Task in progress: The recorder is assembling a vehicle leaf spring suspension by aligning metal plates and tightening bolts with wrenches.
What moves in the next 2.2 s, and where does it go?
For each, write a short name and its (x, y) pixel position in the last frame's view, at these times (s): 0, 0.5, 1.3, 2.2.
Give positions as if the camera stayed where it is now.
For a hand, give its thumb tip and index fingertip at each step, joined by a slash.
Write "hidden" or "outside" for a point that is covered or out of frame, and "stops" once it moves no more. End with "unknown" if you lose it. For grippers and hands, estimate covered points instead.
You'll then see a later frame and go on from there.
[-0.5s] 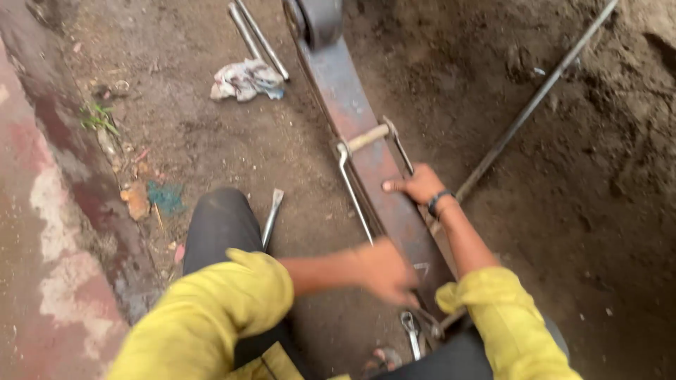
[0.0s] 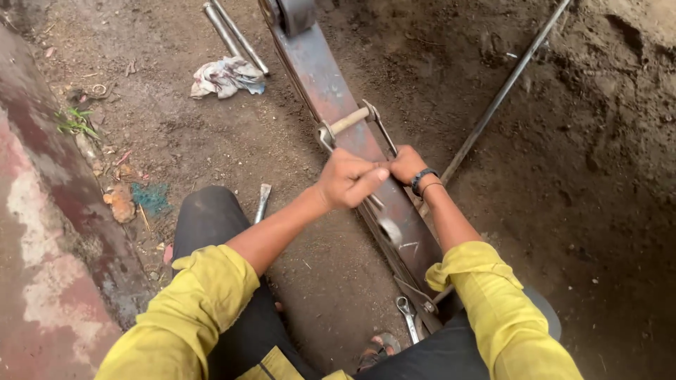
long silver offset ring wrench: (359, 185) (366, 201) (344, 197) (338, 213)
dark steel wrench: (392, 147) (391, 147) (378, 140) (395, 157)
left hand: (383, 173)/(362, 186) (405, 223)/(376, 219) (414, 283)/(397, 275) (360, 283)/(352, 270)
right hand: (374, 165)/(381, 160) (370, 173)/(378, 165) (358, 163)/(378, 157) (374, 172)/(394, 171)

